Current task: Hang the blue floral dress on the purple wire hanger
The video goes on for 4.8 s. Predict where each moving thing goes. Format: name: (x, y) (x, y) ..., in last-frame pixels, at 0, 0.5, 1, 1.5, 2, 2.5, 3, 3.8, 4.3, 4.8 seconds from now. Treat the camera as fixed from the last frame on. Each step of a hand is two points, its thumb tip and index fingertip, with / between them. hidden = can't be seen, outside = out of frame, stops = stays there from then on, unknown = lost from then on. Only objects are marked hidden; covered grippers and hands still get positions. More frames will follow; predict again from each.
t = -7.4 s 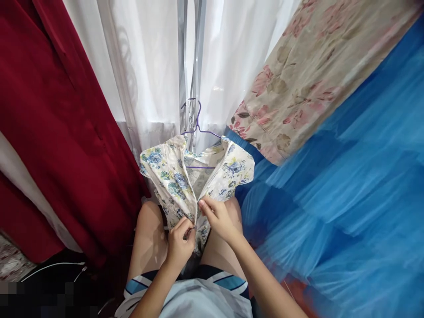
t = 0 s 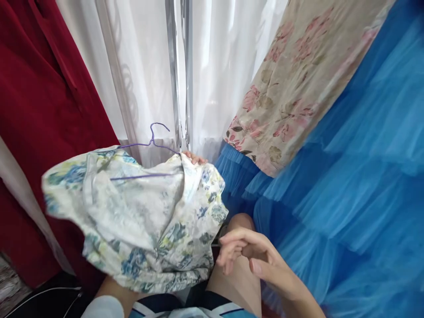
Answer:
blue floral dress: hidden (169, 220) (168, 210) (171, 212) (176, 209) (176, 206) (174, 201) (178, 191) (197, 214) (198, 246)
right hand: (252, 268)/(220, 241) (203, 241)/(197, 242) (179, 237)/(179, 233) (182, 233)/(184, 238) (184, 240)/(189, 246) (174, 234)/(179, 242) (178, 161)/(180, 169) (182, 183)/(186, 188) (211, 204)/(216, 212) (207, 215)/(205, 219)

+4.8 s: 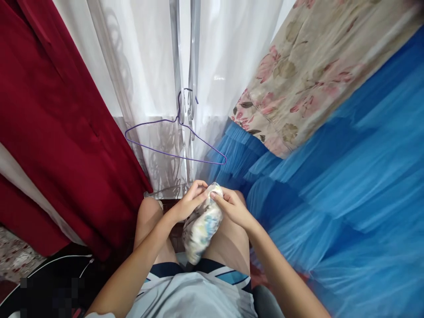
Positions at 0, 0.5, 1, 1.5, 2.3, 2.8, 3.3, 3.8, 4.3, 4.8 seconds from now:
blue floral dress: (202, 225) (198, 181) (185, 175) (189, 184) (147, 236) (142, 209) (184, 185) (185, 188) (191, 188) (195, 181)
purple wire hanger: (177, 138) (177, 138) (177, 138) (179, 122) (128, 151) (174, 155) (192, 131) (195, 135) stops
left hand: (209, 195)/(210, 192) (173, 179)/(176, 182) (128, 144)/(135, 142) (151, 129)/(155, 132) (152, 129)/(159, 151) (190, 152)/(198, 139) (165, 194)/(162, 183) (168, 214)/(167, 201) (166, 212)/(151, 200) (197, 222)/(198, 224)
right hand: (212, 195)/(209, 199) (207, 131)/(207, 139) (207, 137)/(206, 143) unknown

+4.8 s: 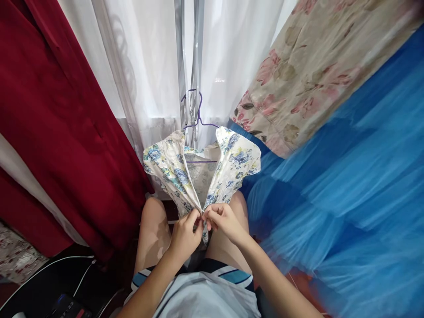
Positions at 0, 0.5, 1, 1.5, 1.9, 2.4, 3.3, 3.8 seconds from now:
blue floral dress: (199, 181) (195, 181) (198, 186) (202, 176) (215, 188) (224, 208) (197, 180) (196, 174)
left hand: (201, 221)/(202, 224) (194, 224)/(197, 221) (198, 150)/(200, 141) (136, 135)/(140, 142) (179, 178)/(178, 183) (219, 191)/(220, 195) (142, 163)/(148, 160) (156, 151)/(165, 152)
right hand: (207, 215)/(205, 221) (206, 145)/(201, 150) (208, 150)/(206, 156) (209, 167)/(209, 175) (248, 177)/(245, 181) (211, 220)/(205, 206) (228, 138)/(230, 141) (229, 135)/(232, 123)

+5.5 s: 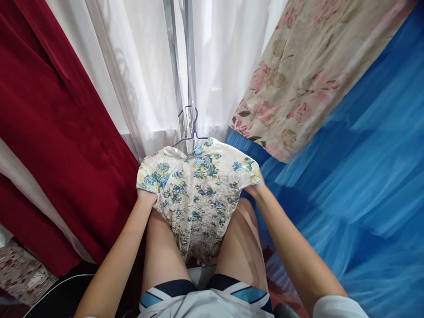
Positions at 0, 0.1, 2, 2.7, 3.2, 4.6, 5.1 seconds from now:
blue floral dress: (199, 194) (199, 193) (181, 206) (185, 203) (191, 197) (186, 179) (203, 198)
left hand: (141, 166)/(154, 161) (139, 166)/(151, 159) (156, 218)/(163, 209) (174, 231)/(170, 215) (191, 237)/(193, 236) (128, 144)/(133, 148) (177, 182)/(178, 186)
right hand: (245, 156)/(230, 162) (247, 157)/(232, 163) (206, 228)/(201, 225) (204, 221)/(206, 232) (187, 239)/(191, 249) (194, 174)/(198, 180) (206, 211)/(207, 211)

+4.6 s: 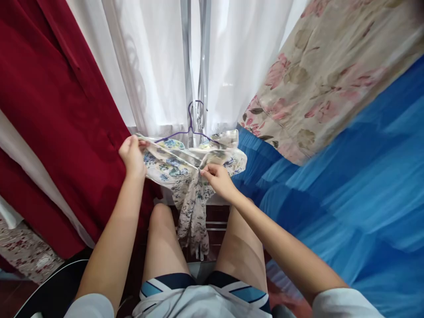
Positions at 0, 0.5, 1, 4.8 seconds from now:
blue floral dress: (193, 177) (209, 197) (224, 231) (198, 195)
left hand: (136, 136)/(141, 141) (183, 179)/(185, 183) (218, 224)/(221, 215) (178, 222)/(173, 206)
right hand: (201, 172)/(205, 179) (211, 210)/(212, 210) (229, 202)/(227, 205) (217, 224)/(214, 213)

